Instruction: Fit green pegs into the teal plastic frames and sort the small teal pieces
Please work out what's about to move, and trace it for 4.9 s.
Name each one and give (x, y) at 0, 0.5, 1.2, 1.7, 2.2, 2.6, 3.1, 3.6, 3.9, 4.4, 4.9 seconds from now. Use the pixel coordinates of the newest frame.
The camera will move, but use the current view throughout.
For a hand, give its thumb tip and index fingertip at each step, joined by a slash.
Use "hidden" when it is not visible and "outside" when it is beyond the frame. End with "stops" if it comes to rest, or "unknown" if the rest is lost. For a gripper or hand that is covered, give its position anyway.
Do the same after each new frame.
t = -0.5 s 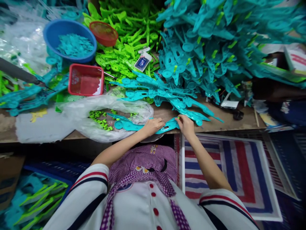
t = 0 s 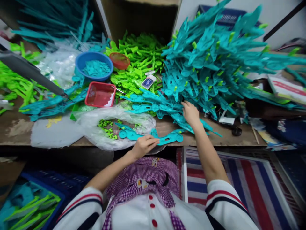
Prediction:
teal plastic bow-shaped frame: (153, 138) (152, 138) (148, 141) (151, 139) (151, 139) (151, 139) (151, 139) (151, 139) (151, 141) (147, 139) (150, 139)
teal plastic bow-shaped frame: (164, 107) (161, 109) (145, 135) (146, 136) (141, 135) (144, 134) (145, 134) (147, 134) stops
handful of small green pegs: hidden hidden (127, 153) (128, 150) (109, 150) hidden hidden hidden hidden hidden (117, 136)
right hand: (182, 107)/(179, 104) (177, 117)/(174, 118) (151, 147)/(147, 143) (124, 148)/(123, 148) (124, 133)/(122, 130) (119, 128)/(121, 126) (115, 125)/(119, 126) (115, 127)/(118, 127) (117, 126)/(120, 127) (128, 142)/(127, 132) (143, 145)/(138, 138)

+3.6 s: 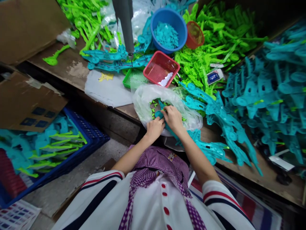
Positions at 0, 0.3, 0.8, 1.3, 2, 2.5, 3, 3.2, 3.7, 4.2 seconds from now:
teal plastic bow-shaped frame: (188, 139) (189, 141) (190, 138) (189, 138) (194, 137) (189, 135) (186, 133) (185, 132) (186, 132) (197, 140)
teal plastic bow-shaped frame: (188, 133) (189, 133) (189, 132) (190, 132) (195, 131) (191, 130) (188, 129) (186, 128) (188, 128) (199, 136)
handful of small green pegs: hidden hidden hidden (167, 121) (193, 128) hidden hidden hidden hidden hidden
left hand: (164, 123)/(164, 121) (164, 123)/(165, 119) (164, 124)/(165, 117) (169, 113)/(176, 113) (195, 122)/(205, 124) (210, 139)/(204, 138) (205, 140)/(198, 138) (205, 139)/(198, 138) (205, 139)/(198, 138) (212, 142)/(209, 136)
right hand: (162, 110)/(162, 111) (165, 110)/(164, 112) (173, 132)/(174, 122) (182, 141)/(179, 132) (191, 134)/(189, 132) (233, 158)/(229, 155) (224, 148)/(217, 147) (217, 143)/(214, 147) (215, 143)/(212, 146) (214, 152)/(215, 143)

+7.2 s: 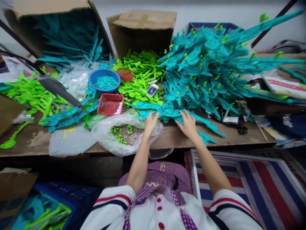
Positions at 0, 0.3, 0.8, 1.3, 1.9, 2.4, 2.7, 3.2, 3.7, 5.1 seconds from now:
teal plastic bow-shaped frame: (167, 112) (172, 115) (170, 142) (155, 138) stops
handful of small green pegs: hidden hidden (127, 156) (126, 151) (132, 165) hidden hidden hidden hidden (136, 151)
left hand: (159, 111)/(157, 112) (169, 114)/(167, 118) (133, 145)/(131, 148) (124, 145)/(126, 141) (132, 158)/(136, 153) (120, 135)/(123, 140) (127, 146)/(127, 143) (129, 145)/(129, 144) (129, 145)/(130, 144) (130, 142)/(141, 142)
right hand: (178, 120)/(179, 112) (186, 126)/(190, 116) (165, 146)/(164, 135) (135, 145)/(135, 144) (130, 168)/(129, 165) (137, 137)/(136, 136) (131, 139)/(131, 140) (132, 143)/(130, 143) (132, 145)/(130, 145) (137, 150)/(133, 149)

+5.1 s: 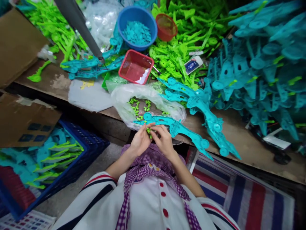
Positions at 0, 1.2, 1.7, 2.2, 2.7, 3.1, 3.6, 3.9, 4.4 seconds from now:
teal plastic bow-shaped frame: (175, 127) (175, 125) (174, 125) (175, 125) hidden outside hidden hidden hidden
handful of small green pegs: (149, 132) hidden hidden hidden (163, 137) (160, 140) (158, 142) (158, 128) (169, 115)
left hand: (145, 121)/(157, 125) (195, 134)/(193, 132) (195, 133)/(192, 131) (203, 132)/(201, 131) (174, 135)/(172, 134) (172, 139)/(169, 138) (166, 138)/(166, 132) (162, 126)/(163, 119) (174, 111)/(175, 106)
right hand: (150, 131)/(147, 128) (208, 149)/(204, 146) (206, 147)/(201, 145) (212, 155)/(208, 148) unknown

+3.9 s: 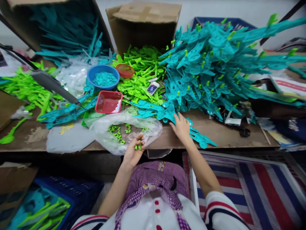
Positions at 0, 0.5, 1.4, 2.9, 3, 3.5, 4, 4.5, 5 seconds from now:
teal plastic bow-shaped frame: (165, 113) (165, 115) (178, 119) (173, 135) (172, 135) (171, 137) (173, 138) (173, 138) (170, 137)
teal plastic bow-shaped frame: hidden hidden (176, 116) (171, 132) (171, 131) (172, 129) (166, 127) stops
handful of small green pegs: (139, 146) (145, 131) hidden (111, 139) (124, 146) (141, 148) (140, 144) (138, 146) (115, 151)
left hand: (142, 142)/(141, 136) (148, 127)/(147, 123) (146, 147)/(148, 146) (114, 132)/(113, 128) (124, 139)/(123, 136) (141, 143)/(141, 139) (140, 139)/(141, 132) (139, 139)/(138, 136) (124, 143)/(124, 144)
right hand: (171, 123)/(172, 117) (174, 124)/(172, 116) (185, 128)/(183, 116) (182, 136)/(177, 130) (180, 138)/(176, 129) (175, 141)/(175, 128) (143, 143)/(140, 141) (153, 133)/(151, 132) (154, 130)/(155, 129)

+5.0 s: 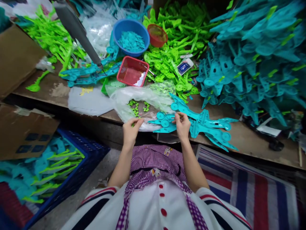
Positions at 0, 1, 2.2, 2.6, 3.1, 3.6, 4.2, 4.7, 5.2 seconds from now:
teal plastic bow-shaped frame: (195, 127) (196, 128) (199, 124) (199, 124) (199, 123) (198, 123) (200, 128) (203, 125) (203, 125)
teal plastic bow-shaped frame: (203, 119) (203, 119) (203, 119) (203, 119) (203, 119) (203, 119) (203, 119) (203, 119) (211, 108)
handful of small green pegs: (133, 124) hidden (158, 118) (159, 117) hidden hidden hidden hidden hidden
left hand: (143, 119)/(143, 120) (171, 123)/(170, 122) (158, 108)/(163, 111) (152, 108)/(161, 110) (161, 113)/(159, 110) (159, 117)/(161, 112) (158, 113)/(160, 109) (169, 102)/(177, 96) (179, 104)/(182, 100)
right hand: (176, 114)/(177, 114) (166, 133)/(166, 132) (167, 116)/(165, 118) (160, 122)/(159, 119) (176, 118)/(174, 116) (162, 122)/(159, 121) (162, 123)/(160, 118) (171, 108)/(169, 104) (187, 95)/(184, 96)

